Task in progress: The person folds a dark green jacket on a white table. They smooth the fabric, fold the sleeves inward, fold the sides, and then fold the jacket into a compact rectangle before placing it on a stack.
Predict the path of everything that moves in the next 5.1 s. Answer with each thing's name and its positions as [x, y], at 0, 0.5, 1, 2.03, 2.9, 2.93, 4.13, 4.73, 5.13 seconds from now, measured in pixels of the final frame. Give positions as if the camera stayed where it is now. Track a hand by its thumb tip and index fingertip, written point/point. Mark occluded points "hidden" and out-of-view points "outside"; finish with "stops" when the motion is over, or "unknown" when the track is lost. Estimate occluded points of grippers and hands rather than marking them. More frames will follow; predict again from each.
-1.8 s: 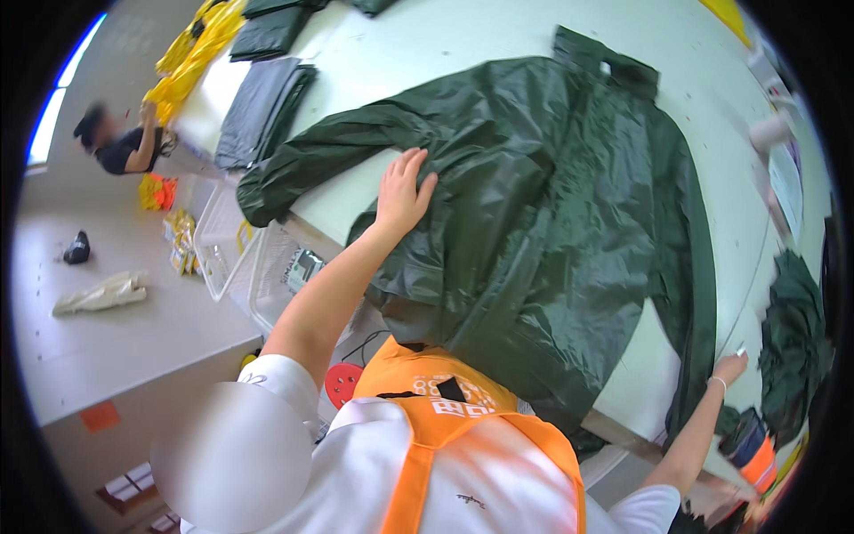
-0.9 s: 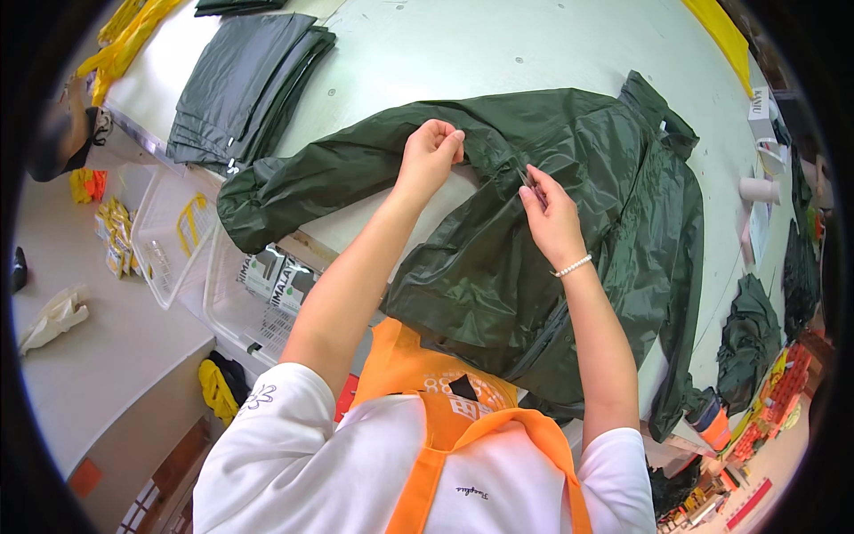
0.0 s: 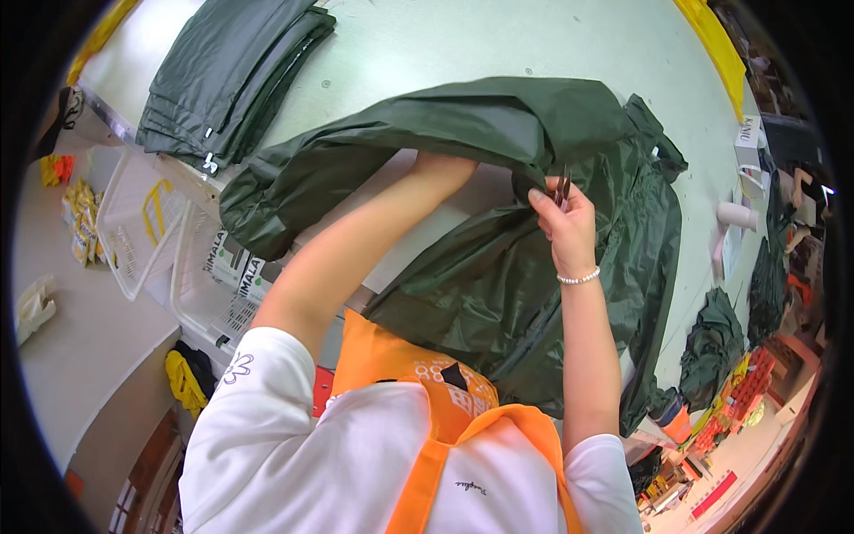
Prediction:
dark green rain jacket: [574, 254] [591, 295] [567, 273] [564, 274] [547, 245] [547, 246] [545, 256] [547, 269] [550, 282]
small thread snips: [562, 188] [532, 304] [557, 299] [602, 289] hidden hidden hidden [662, 361] [662, 361]
left hand: [482, 135]/[482, 120] [598, 301]/[597, 292] [624, 278]/[619, 271] [569, 253]/[567, 247] [318, 339]/[307, 327] [308, 346]/[294, 328] [408, 327]/[399, 314] [494, 299]/[476, 298] [513, 322]/[501, 325]
right hand: [534, 192]/[537, 187] [545, 269]/[523, 276] [546, 351]/[547, 337] [559, 273]/[575, 268] [605, 381]/[607, 385] [611, 383]/[607, 386] [668, 342]/[674, 341] [523, 331]/[527, 325] [512, 326]/[511, 323]

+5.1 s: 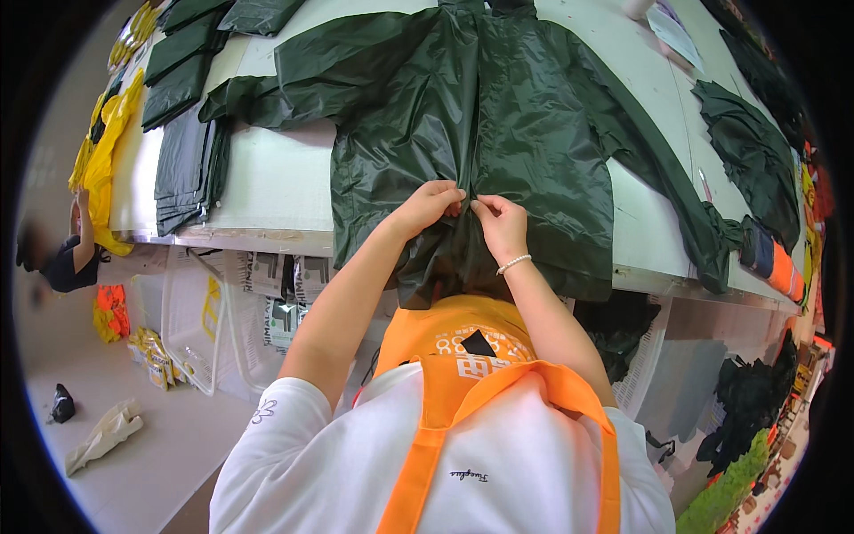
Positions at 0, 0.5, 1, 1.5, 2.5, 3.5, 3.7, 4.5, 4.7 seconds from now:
dark green rain jacket: [474, 140] [474, 144] [485, 135] [531, 127] [537, 124] [530, 131] [542, 119] [552, 134] [549, 136]
small thread snips: [705, 184] [705, 184] [705, 184] [705, 184] [705, 184] [705, 184] [705, 184] [613, 224] [595, 224]
left hand: [465, 193]/[460, 204] [450, 196]/[460, 200] [398, 219]/[383, 182] [555, 212]/[540, 215] [562, 206]/[558, 209] [562, 201]/[556, 211] [565, 203]/[560, 208] [571, 204]/[566, 217] [572, 203]/[566, 216]
right hand: [473, 201]/[476, 202] [467, 217]/[471, 216] [554, 240]/[577, 208] [568, 246]/[572, 232] [589, 207]/[586, 214] [554, 386]/[552, 383] [660, 250]/[656, 238] [593, 224]/[594, 221] [580, 218]/[582, 220]

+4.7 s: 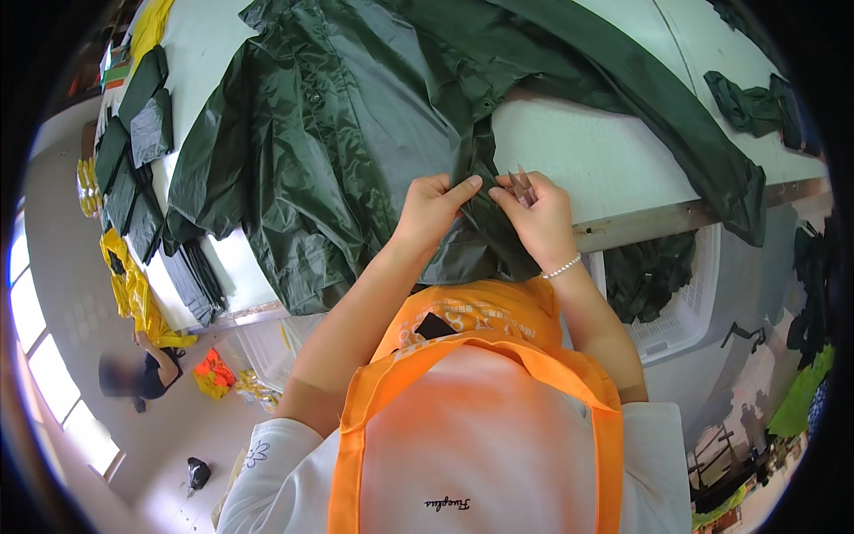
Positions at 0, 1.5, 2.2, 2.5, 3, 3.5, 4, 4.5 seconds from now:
small thread snips: [522, 188] [527, 221] [506, 207] [509, 211] [523, 209] [506, 197] [514, 190] [675, 23]
left hand: [476, 178]/[476, 197] [468, 181]/[477, 184] [465, 181]/[479, 184] [464, 183]/[476, 186] [465, 182]/[478, 185] [470, 185]/[479, 182] [472, 187]/[481, 180] [360, 234]/[344, 216]
right hand: [495, 191]/[504, 188] [521, 228]/[533, 217] [499, 212]/[510, 205] [500, 215]/[511, 206] [506, 208]/[516, 200] [494, 199]/[504, 191] [492, 191]/[502, 187] [677, 28]/[681, 18]

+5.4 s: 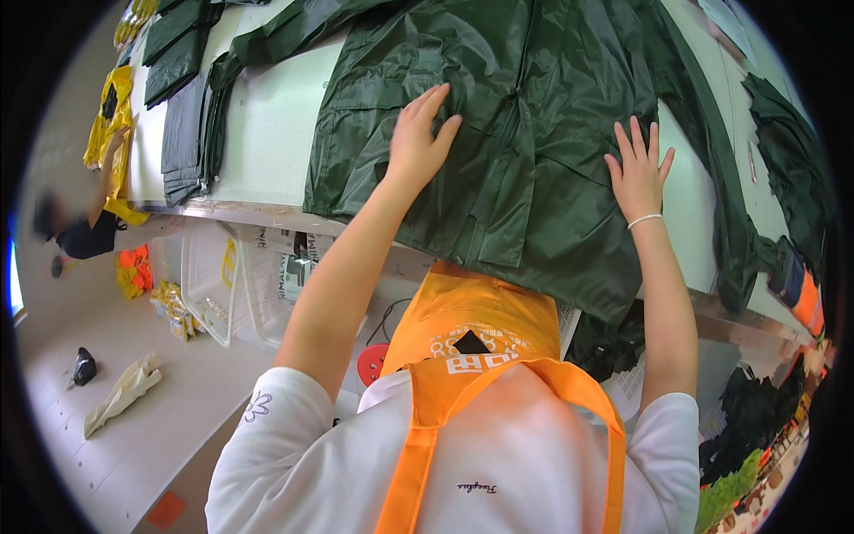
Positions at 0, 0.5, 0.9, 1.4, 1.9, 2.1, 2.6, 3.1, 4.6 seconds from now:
dark green rain jacket: [500, 113] [474, 115] [486, 120] [503, 108] [516, 88] [492, 77] [432, 111] [452, 309] [477, 105]
left hand: [456, 121]/[445, 89] [449, 223]/[453, 225] [460, 237]/[460, 232] [445, 234]/[452, 234] [364, 232]/[365, 234] [286, 189]/[261, 181] [475, 218]/[495, 181] outside [282, 146]/[272, 144]
right hand: [612, 154]/[620, 126] [492, 241]/[495, 231] [470, 246]/[474, 239] [465, 262]/[455, 243] [678, 103]/[683, 92] [676, 105]/[683, 97] [582, 178]/[568, 175] [639, 294]/[642, 276] [554, 106]/[554, 71]

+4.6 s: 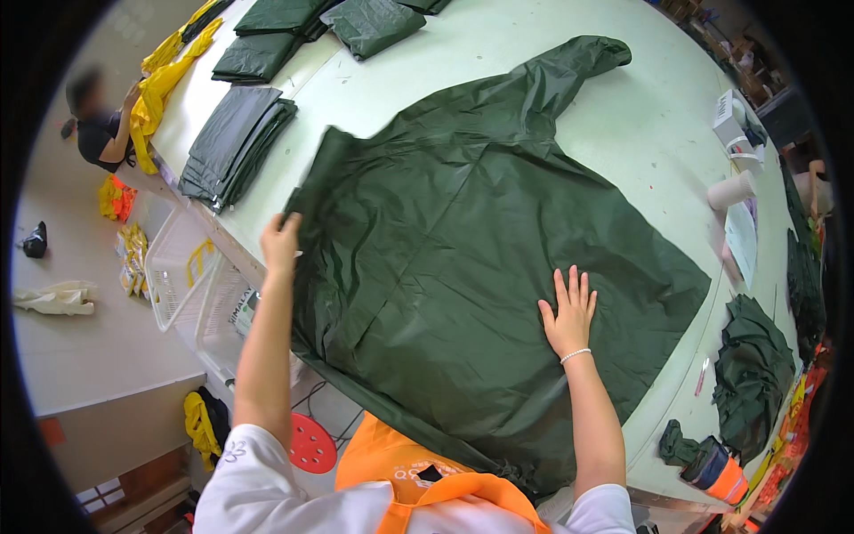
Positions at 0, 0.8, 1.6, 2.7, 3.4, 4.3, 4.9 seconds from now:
dark green rain jacket: [480, 274] [467, 252] [454, 259] [485, 288] [463, 311] [496, 252] [461, 272]
left hand: [301, 221]/[294, 211] [358, 158]/[344, 127] [302, 344]/[287, 342] [267, 308]/[280, 305] [196, 287]/[227, 276] [299, 210]/[288, 215] [293, 250]/[281, 251]
right hand: [543, 301]/[560, 271] [555, 259]/[581, 236] [452, 321]/[474, 293] [589, 459]/[586, 459] [609, 474]/[617, 477] [643, 398]/[645, 406] [349, 348]/[344, 336]

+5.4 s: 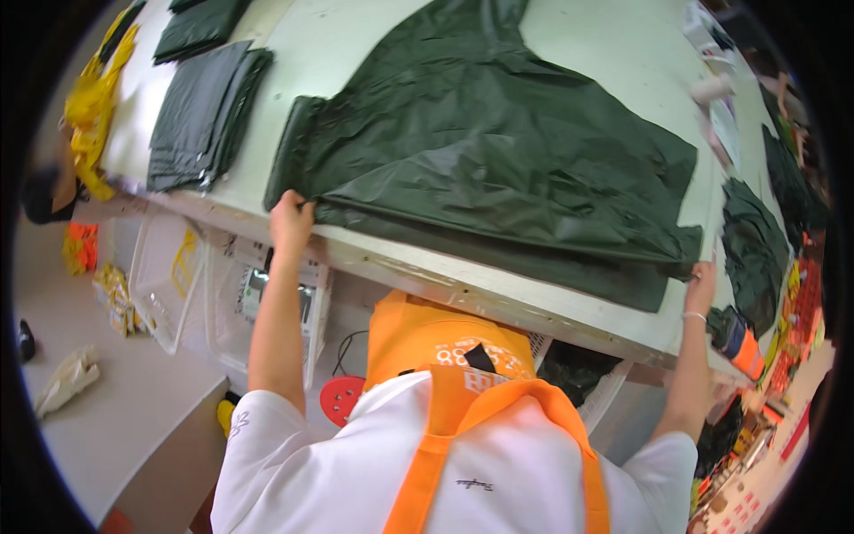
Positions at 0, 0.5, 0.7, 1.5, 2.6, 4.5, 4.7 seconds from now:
dark green rain jacket: [494, 167] [540, 174] [542, 177] [524, 162] [506, 220] [506, 241] [579, 236]
left hand: [311, 203]/[298, 204] [507, 186]/[511, 158] [494, 194]/[499, 143] [420, 158]/[411, 104] [352, 238]/[347, 208] [356, 142]/[360, 121] [357, 133]/[368, 117]
right hand: [696, 278]/[695, 270] [686, 231]/[682, 245] [686, 274]/[682, 280] [646, 214]/[652, 191] [623, 300]/[622, 276] unknown

